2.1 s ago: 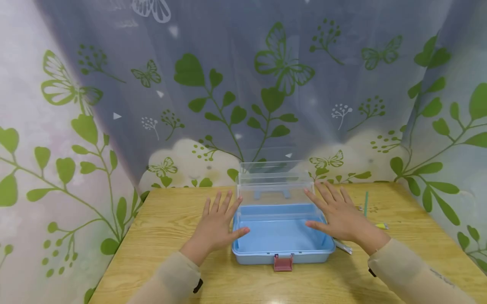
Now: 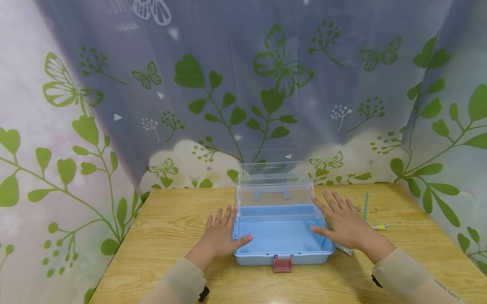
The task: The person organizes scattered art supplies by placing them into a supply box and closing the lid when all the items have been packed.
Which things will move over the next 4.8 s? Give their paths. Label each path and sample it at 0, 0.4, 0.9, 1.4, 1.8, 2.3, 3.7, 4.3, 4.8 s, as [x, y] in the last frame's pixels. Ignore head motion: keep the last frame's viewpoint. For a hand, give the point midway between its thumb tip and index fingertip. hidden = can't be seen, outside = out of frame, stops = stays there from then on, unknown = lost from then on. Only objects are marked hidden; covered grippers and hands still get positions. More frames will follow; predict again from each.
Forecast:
dark blue paintbrush: hidden hidden hidden [372, 245] [372, 245] [372, 245] [372, 245] [379, 252] [376, 252]

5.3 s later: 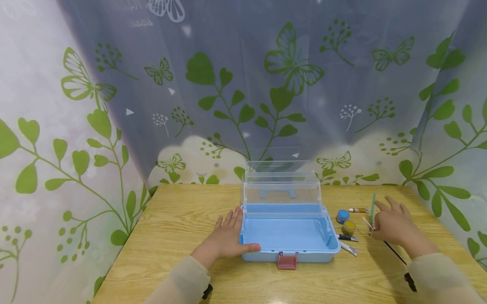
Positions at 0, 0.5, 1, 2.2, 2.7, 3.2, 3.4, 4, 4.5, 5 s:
dark blue paintbrush: [386, 242] [387, 232] [375, 219] [334, 208] [320, 218] [314, 231] [313, 229] [311, 233] [304, 238] [299, 242]
right hand: [370, 231] [369, 217] [363, 207] [330, 202] [317, 212] [309, 222] [308, 224] [306, 228] [300, 235] [296, 239]

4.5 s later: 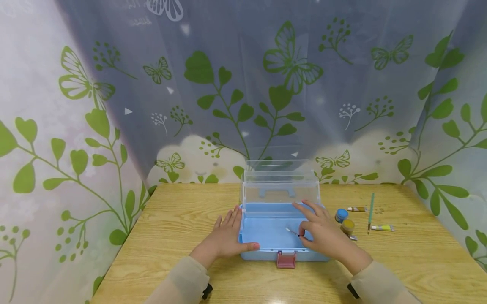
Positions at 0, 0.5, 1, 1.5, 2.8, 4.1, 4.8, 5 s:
right hand: [299, 234] [295, 238] [293, 238] [297, 236] [315, 224] [334, 208] [346, 204] [350, 204]

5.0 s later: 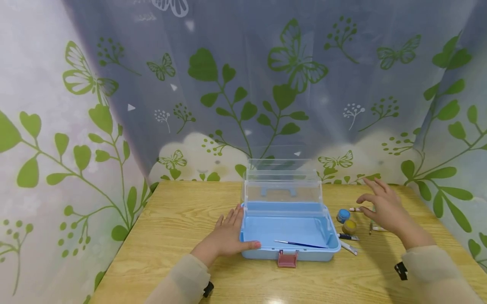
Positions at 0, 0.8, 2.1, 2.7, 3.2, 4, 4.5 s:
green paintbrush: [371, 227] [371, 227] [370, 218] [366, 218] [368, 218] [376, 217] [379, 216]
right hand: [353, 205] [362, 212] [364, 217] [363, 218] [363, 221] [365, 212] [364, 207]

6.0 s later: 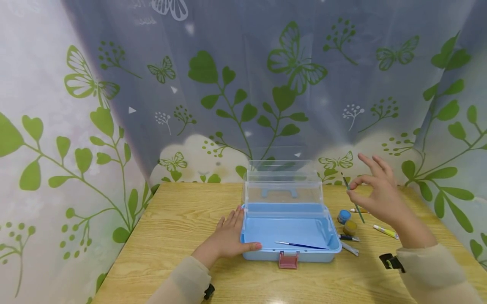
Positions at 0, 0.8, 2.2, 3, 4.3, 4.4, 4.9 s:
green paintbrush: [354, 199] [328, 209] [299, 222] [293, 227] [285, 234] stops
right hand: [345, 191] [321, 197] [294, 220] [288, 224] [284, 228] stops

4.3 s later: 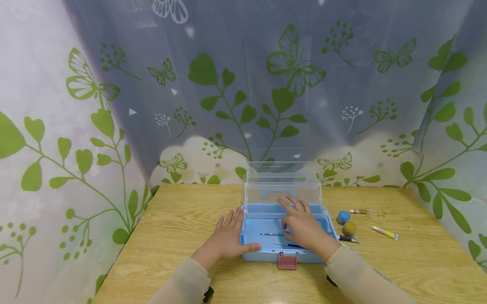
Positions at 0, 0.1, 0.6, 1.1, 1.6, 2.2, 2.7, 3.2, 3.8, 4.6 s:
right hand: [283, 229] [283, 229] [282, 228] [288, 227] [297, 223] [314, 218] [331, 214] [339, 225] [339, 237] [338, 243]

